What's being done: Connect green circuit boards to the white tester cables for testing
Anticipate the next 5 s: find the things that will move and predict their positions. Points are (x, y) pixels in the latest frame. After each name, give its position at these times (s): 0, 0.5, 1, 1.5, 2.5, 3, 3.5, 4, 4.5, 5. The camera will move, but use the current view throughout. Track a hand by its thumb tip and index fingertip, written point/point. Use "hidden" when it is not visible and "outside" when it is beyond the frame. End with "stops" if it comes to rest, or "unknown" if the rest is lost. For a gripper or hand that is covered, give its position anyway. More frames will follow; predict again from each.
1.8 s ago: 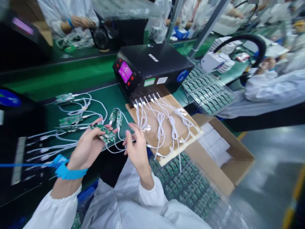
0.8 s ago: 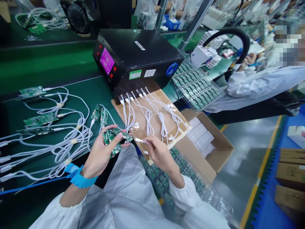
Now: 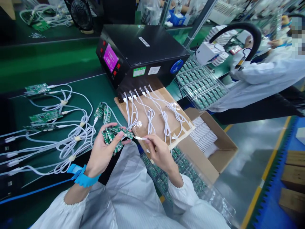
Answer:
green circuit board: (127, 134) (126, 133) (127, 133) (130, 131) (125, 130) (134, 133) (136, 135) (135, 135) (138, 139) (138, 140)
green circuit board: (113, 135) (113, 136) (115, 136) (118, 135) (113, 134) (123, 132) (125, 133) stops
green circuit board: (109, 140) (108, 140) (111, 139) (113, 139) (106, 134) (127, 146) stops
thin white stick tool: (171, 158) (171, 158) (171, 158) (171, 158) (165, 128) (140, 126) (141, 127) (139, 127) (140, 129) (140, 130)
left hand: (125, 130)/(117, 125) (126, 132)/(117, 126) (127, 133)/(119, 127) (132, 133)/(124, 125) (117, 126)/(118, 122) (132, 127)/(133, 124) (135, 129)/(134, 126) (135, 130)/(133, 126) (137, 131)/(135, 127) (139, 132)/(135, 129)
right hand: (147, 141)/(142, 140) (146, 141)/(141, 139) (148, 139)/(142, 137) (145, 139)/(141, 136) (159, 130)/(154, 125) (140, 127)/(137, 126) (140, 129)/(138, 129) (139, 132)/(137, 130) (139, 133)/(136, 131) (139, 134)/(136, 133)

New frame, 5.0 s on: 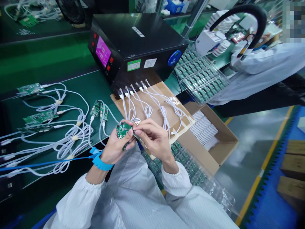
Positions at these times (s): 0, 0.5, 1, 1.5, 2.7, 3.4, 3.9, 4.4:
green circuit board: (123, 130) (122, 130) (112, 139) (127, 153) (142, 143) stops
green circuit board: (125, 145) (124, 143) (114, 148) (117, 160) (128, 148) stops
thin white stick tool: (138, 127) hidden hidden hidden (174, 159) (168, 159) (167, 158) (168, 156)
left hand: (136, 129)/(133, 126) (133, 128)/(131, 124) (119, 132)/(119, 126) (124, 144)/(124, 136) (141, 142)/(133, 133) (136, 139)/(131, 133) (139, 144)/(130, 133) (140, 142)/(134, 138)
right hand: (136, 131)/(133, 130) (147, 146)/(144, 143) (153, 143)/(148, 141) (169, 154)/(157, 146) (169, 153)/(163, 149) (160, 151)/(157, 151) (160, 150)/(156, 150) (161, 151)/(159, 145)

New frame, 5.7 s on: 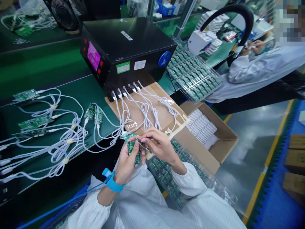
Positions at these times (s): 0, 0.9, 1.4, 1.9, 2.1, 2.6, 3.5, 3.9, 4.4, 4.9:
green circuit board: (142, 146) (146, 145) (149, 145) (147, 143) (149, 144) (153, 146) stops
green circuit board: (133, 149) (136, 147) (133, 148) (137, 136) (138, 131) (154, 122) (158, 122) (160, 122) (168, 120) (167, 121)
white tester cable: (157, 120) (157, 120) (158, 121) (161, 120) (163, 120) (163, 109) stops
white tester cable: (172, 111) (172, 111) (172, 111) (172, 111) (172, 111) (175, 110) (179, 110) (173, 102) stops
thin white stick tool: (142, 138) (144, 137) (188, 126) (188, 126) (188, 126) (188, 126) (188, 126) (195, 121) (179, 110) (167, 115)
right hand: (142, 140)/(140, 139) (149, 141)/(144, 139) (157, 155)/(156, 153) (159, 152)/(159, 151) (162, 150)/(162, 145) (171, 132)/(167, 127) (169, 131)/(164, 126) (183, 126)/(186, 120) (191, 108)/(181, 105) (169, 115)/(164, 114)

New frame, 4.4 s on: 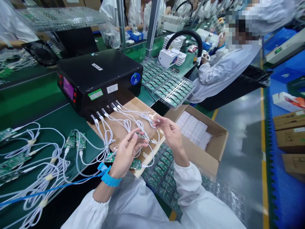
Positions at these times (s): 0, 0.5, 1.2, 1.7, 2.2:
thin white stick tool: (156, 122) (145, 130) (146, 132) (146, 133) hidden
left hand: (140, 134)/(141, 129) (143, 133)/(144, 129) (145, 134)/(146, 132) (147, 134)/(145, 135) (144, 130)/(146, 131)
right hand: (163, 120)/(156, 118) (145, 131)/(141, 130) (147, 131)/(142, 133) (147, 132)/(142, 134) (153, 143)/(151, 134)

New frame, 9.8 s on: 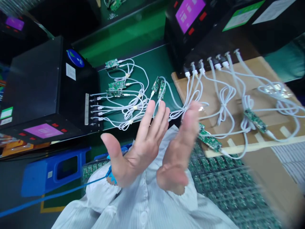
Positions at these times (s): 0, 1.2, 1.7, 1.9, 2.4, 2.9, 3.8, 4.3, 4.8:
left hand: (98, 130)/(151, 95) (35, 128)/(109, 79) (46, 133)/(107, 81) (43, 136)/(107, 82) (24, 176)/(108, 90) (37, 144)/(115, 83) (54, 129)/(124, 83) (90, 124)/(143, 91) (100, 126)/(150, 94)
right hand: (152, 163)/(181, 108) (140, 162)/(143, 151) unknown

